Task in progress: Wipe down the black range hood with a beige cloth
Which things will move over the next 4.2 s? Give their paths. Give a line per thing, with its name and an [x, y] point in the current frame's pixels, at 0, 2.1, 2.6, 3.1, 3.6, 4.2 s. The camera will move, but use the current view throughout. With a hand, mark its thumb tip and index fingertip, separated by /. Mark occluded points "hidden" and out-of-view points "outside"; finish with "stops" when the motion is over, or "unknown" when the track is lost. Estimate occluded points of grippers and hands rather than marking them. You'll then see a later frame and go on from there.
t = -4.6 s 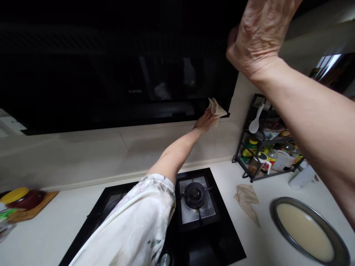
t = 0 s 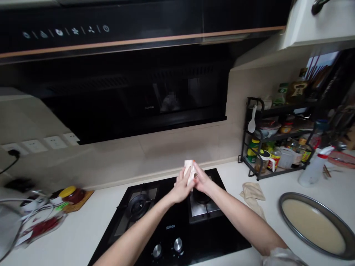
beige cloth: [189, 170] [222, 95] [216, 88] [223, 110] [181, 129] [216, 123]
right hand: [188, 163]/[188, 166] [215, 96]/[218, 87] [209, 96]/[208, 82] [221, 119]/[219, 107] [179, 136]/[173, 128] [215, 132]/[209, 125]

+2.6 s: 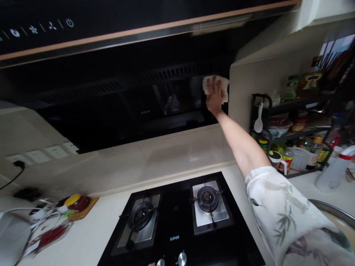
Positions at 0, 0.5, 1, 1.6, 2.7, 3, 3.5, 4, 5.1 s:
beige cloth: [216, 87] [226, 110] [182, 133] [218, 125] [169, 127] [208, 113] [164, 119] [217, 107] [90, 136]
right hand: [210, 96]/[207, 81] [224, 120]/[221, 107] [180, 141]/[174, 132] [218, 134]/[211, 127] [166, 135]/[160, 127] [199, 116]/[204, 109] [167, 121]/[163, 117] [212, 109]/[215, 103] [97, 141]/[90, 135]

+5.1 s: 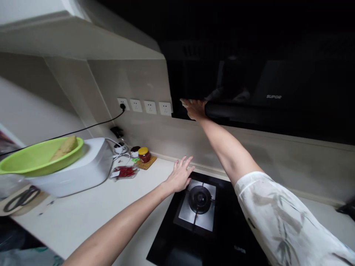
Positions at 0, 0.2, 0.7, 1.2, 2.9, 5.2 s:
beige cloth: [185, 102] [182, 104] [205, 118] [267, 128] [227, 137] [176, 65]
left hand: [188, 180]/[194, 168] [181, 182]/[187, 172] [191, 183]/[196, 174] [203, 181]/[208, 174] [222, 148]/[224, 150] [191, 62]/[183, 55]
right hand: [189, 109]/[183, 101] [181, 110]/[177, 105] [208, 128]/[196, 121] [272, 138]/[255, 132] [232, 130]/[229, 129] [271, 127]/[281, 116]

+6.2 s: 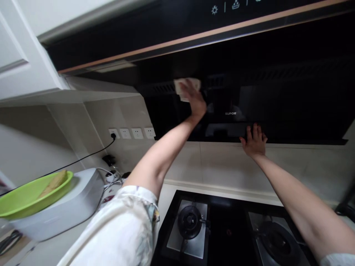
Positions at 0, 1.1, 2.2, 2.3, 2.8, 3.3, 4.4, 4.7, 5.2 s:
beige cloth: [186, 88] [153, 103] [193, 86] [171, 89] [161, 116] [208, 121] [146, 104] [187, 100] [154, 105]
left hand: [200, 91]/[198, 81] [166, 98]/[162, 95] [188, 98]/[199, 90] [175, 103]/[180, 92] [172, 119]/[164, 111] [204, 132]/[214, 124] [150, 98]/[146, 94] [194, 107]/[193, 96] [163, 108]/[157, 103]

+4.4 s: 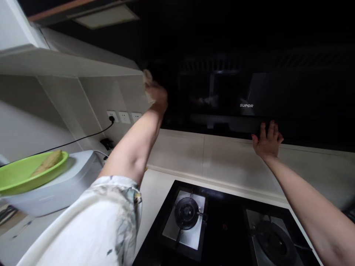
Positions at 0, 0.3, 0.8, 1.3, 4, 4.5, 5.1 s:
beige cloth: [148, 86] [196, 85] [157, 88] [160, 113] [163, 129] [155, 109] [169, 119]
left hand: [154, 78]/[149, 73] [203, 94]/[203, 80] [167, 93]/[161, 86] [170, 116]/[160, 108] [166, 129]/[167, 125] [160, 115]/[160, 108] [174, 124]/[177, 123]

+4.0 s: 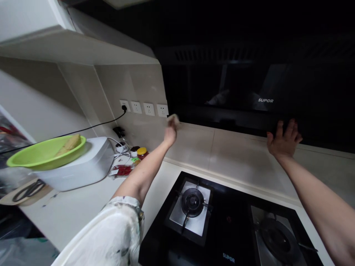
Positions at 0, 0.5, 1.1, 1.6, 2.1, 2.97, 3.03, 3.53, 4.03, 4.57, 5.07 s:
beige cloth: [174, 120] [166, 101] [180, 111] [244, 118] [252, 118] [313, 122] [326, 123] [340, 131] [234, 132] [352, 152] [270, 136]
left hand: [176, 121]/[178, 117] [171, 107]/[172, 99] [185, 117]/[188, 115] [242, 128]/[250, 123] [218, 121]/[211, 110] [216, 119]/[205, 109] stops
right hand: [267, 132]/[279, 121] [267, 132]/[279, 121] [265, 132]/[276, 121] [259, 134]/[263, 121] [244, 123]/[258, 112] [325, 130]/[320, 118] [339, 132]/[331, 121] [326, 140]/[327, 129] [242, 139]/[230, 133] [352, 167]/[334, 151] [273, 146]/[266, 135]

